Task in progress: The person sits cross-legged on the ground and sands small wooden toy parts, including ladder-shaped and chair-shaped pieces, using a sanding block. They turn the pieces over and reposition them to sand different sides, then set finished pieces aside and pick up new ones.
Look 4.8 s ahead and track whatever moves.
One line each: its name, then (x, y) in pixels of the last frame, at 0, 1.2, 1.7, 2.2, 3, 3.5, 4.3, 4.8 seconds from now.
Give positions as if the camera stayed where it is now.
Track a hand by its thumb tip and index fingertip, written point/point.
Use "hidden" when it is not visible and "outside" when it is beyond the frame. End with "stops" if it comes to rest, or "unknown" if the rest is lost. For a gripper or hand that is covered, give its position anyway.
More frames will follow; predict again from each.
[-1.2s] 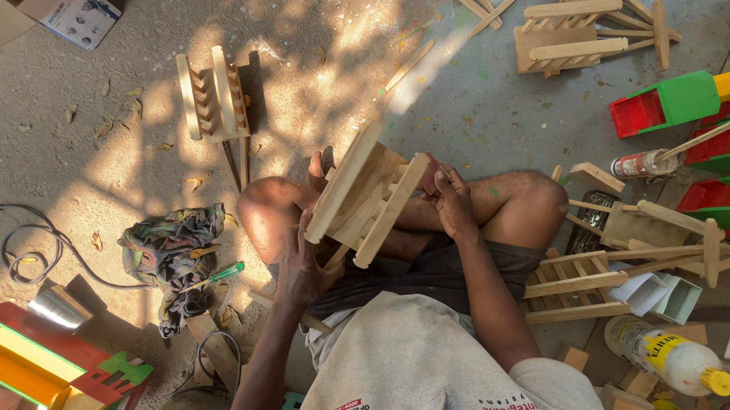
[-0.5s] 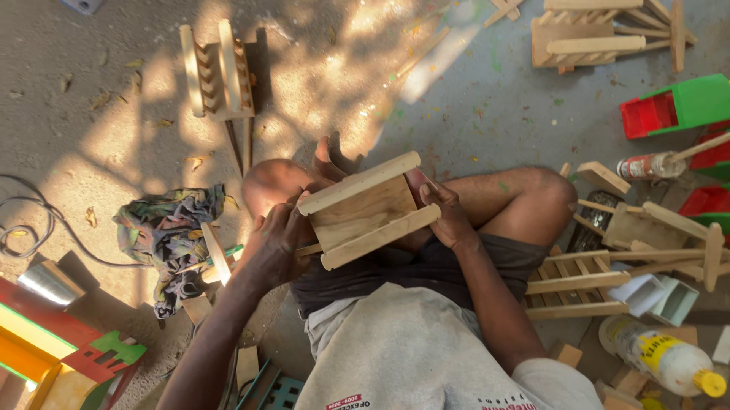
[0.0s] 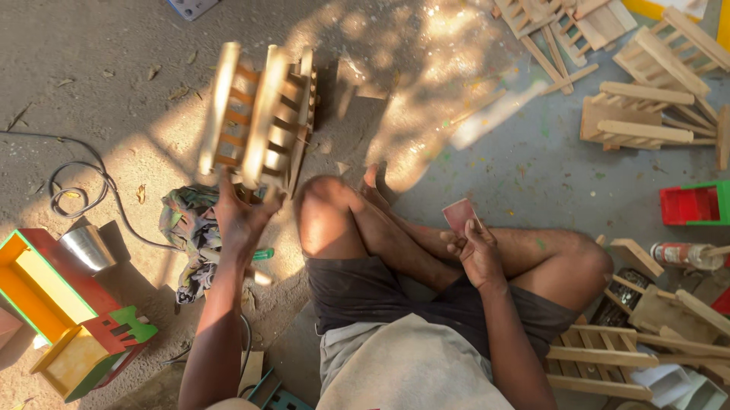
wooden toy cart with slatted sides: (251, 120) (234, 135) stops
wooden toy cart with slatted sides: (595, 361) (595, 361) (595, 361) (586, 365) (626, 339) (467, 208) (438, 168) (432, 175)
reddish sanding block: (461, 216) (474, 235) (663, 355) (651, 393) outside (511, 150) (485, 200) (462, 196)
left hand: (286, 200)/(230, 168) (268, 163)/(224, 166) (291, 162)/(282, 153) (282, 166)/(270, 155) (411, 230)/(407, 192) (470, 219)/(433, 162) (437, 167)/(429, 145) (435, 161)/(414, 144)
right hand: (471, 220)/(462, 215) (486, 237)/(483, 222) (622, 341)/(685, 357) (602, 344)/(673, 398) (627, 317)/outside (456, 166)/(526, 132) (488, 186)/(496, 167) (456, 181)/(467, 167)

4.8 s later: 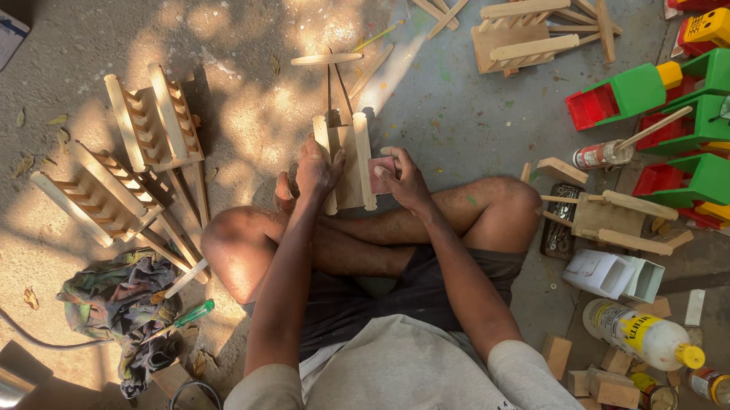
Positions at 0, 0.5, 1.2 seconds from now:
reddish sanding block: (383, 174) (370, 164) (379, 172)
left hand: (345, 146)/(317, 134) (340, 155)/(322, 144) (341, 160)/(322, 146)
right hand: (371, 162)/(379, 141) (362, 156)/(365, 142) (373, 173)/(366, 154)

